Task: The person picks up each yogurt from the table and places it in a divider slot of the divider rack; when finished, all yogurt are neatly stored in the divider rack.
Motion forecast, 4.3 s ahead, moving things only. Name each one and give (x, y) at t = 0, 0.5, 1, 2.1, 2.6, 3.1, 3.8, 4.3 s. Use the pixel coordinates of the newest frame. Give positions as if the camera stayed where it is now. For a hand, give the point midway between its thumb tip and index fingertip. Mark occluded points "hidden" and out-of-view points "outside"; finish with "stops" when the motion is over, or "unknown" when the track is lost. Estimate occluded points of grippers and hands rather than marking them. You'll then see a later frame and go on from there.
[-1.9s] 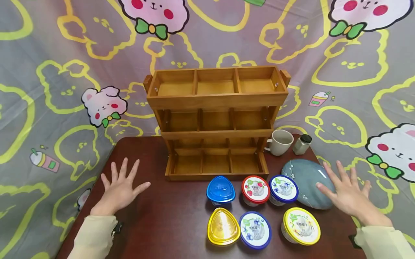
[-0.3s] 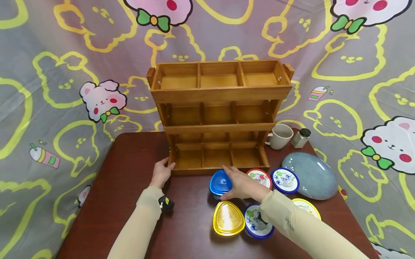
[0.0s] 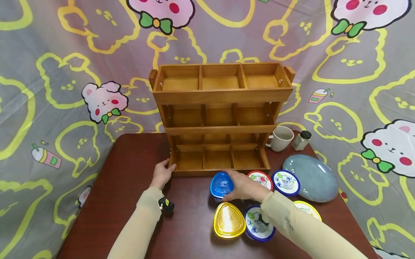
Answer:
yogurt cup with blue triangular lid: (221, 186) (220, 186) (215, 168) (187, 153) stops
right hand: (222, 184) (221, 185) (216, 167) (188, 152) (186, 153) (185, 153) (204, 152) (233, 190)

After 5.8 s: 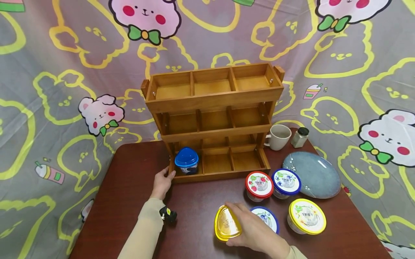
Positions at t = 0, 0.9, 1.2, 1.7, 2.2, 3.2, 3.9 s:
yogurt cup with yellow triangular lid: (228, 224) (227, 191) (224, 167) (218, 157) stops
right hand: (226, 223) (224, 190) (222, 166) (216, 154) (215, 152) (214, 154) (214, 156)

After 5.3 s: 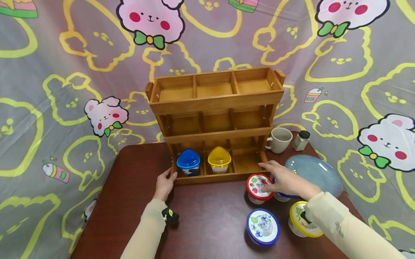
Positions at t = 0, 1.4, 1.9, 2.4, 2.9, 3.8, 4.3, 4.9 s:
round yogurt cup with red-rimmed lid: (259, 188) (256, 187) (253, 178) (252, 163) (249, 156) stops
right hand: (260, 177) (255, 187) (253, 176) (252, 160) (249, 153) (249, 155) (250, 156) (258, 156)

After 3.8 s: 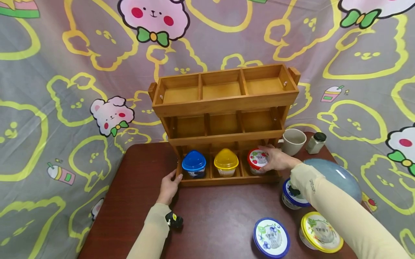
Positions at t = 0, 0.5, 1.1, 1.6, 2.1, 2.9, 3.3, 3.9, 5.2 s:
round yogurt cup with blue-rimmed lid: (271, 238) (271, 238) (271, 238) (271, 238) (271, 238) (273, 236) (271, 234) (269, 230) (255, 167)
right hand: (259, 158) (259, 159) (268, 160) (285, 212) (276, 238) (275, 234) (271, 234) (270, 229) (257, 169)

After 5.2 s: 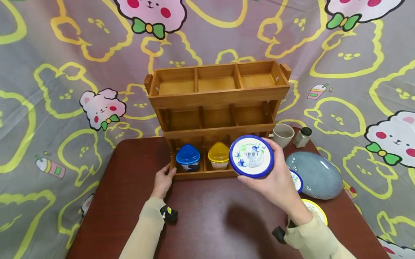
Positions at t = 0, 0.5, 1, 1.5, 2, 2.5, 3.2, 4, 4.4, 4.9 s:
round yogurt cup with blue-rimmed lid: (252, 157) (238, 88) (187, 48) (174, 69) (175, 75) stops
round yogurt cup with yellow-rimmed lid: (316, 212) (316, 212) (316, 212) (316, 212) (316, 212) (316, 212) (316, 212) (316, 212) (316, 212) (329, 225)
right hand: (253, 158) (239, 89) (188, 46) (175, 65) (176, 72) (176, 72) (233, 78) (321, 187) (320, 212) (313, 212)

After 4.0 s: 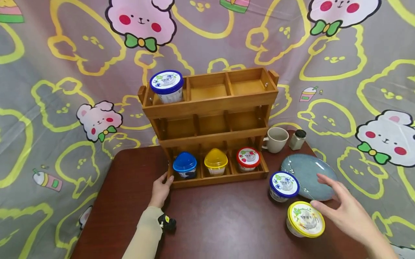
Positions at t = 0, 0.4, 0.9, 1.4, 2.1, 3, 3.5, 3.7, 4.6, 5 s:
round yogurt cup with yellow-rimmed lid: (305, 220) (305, 220) (306, 220) (305, 219) (304, 219) (303, 221) (298, 213) (294, 205) (276, 120) (246, 67)
right hand: (313, 187) (315, 213) (309, 213) (303, 216) (303, 217) (303, 219) (297, 212) (293, 204) (277, 118) (246, 62)

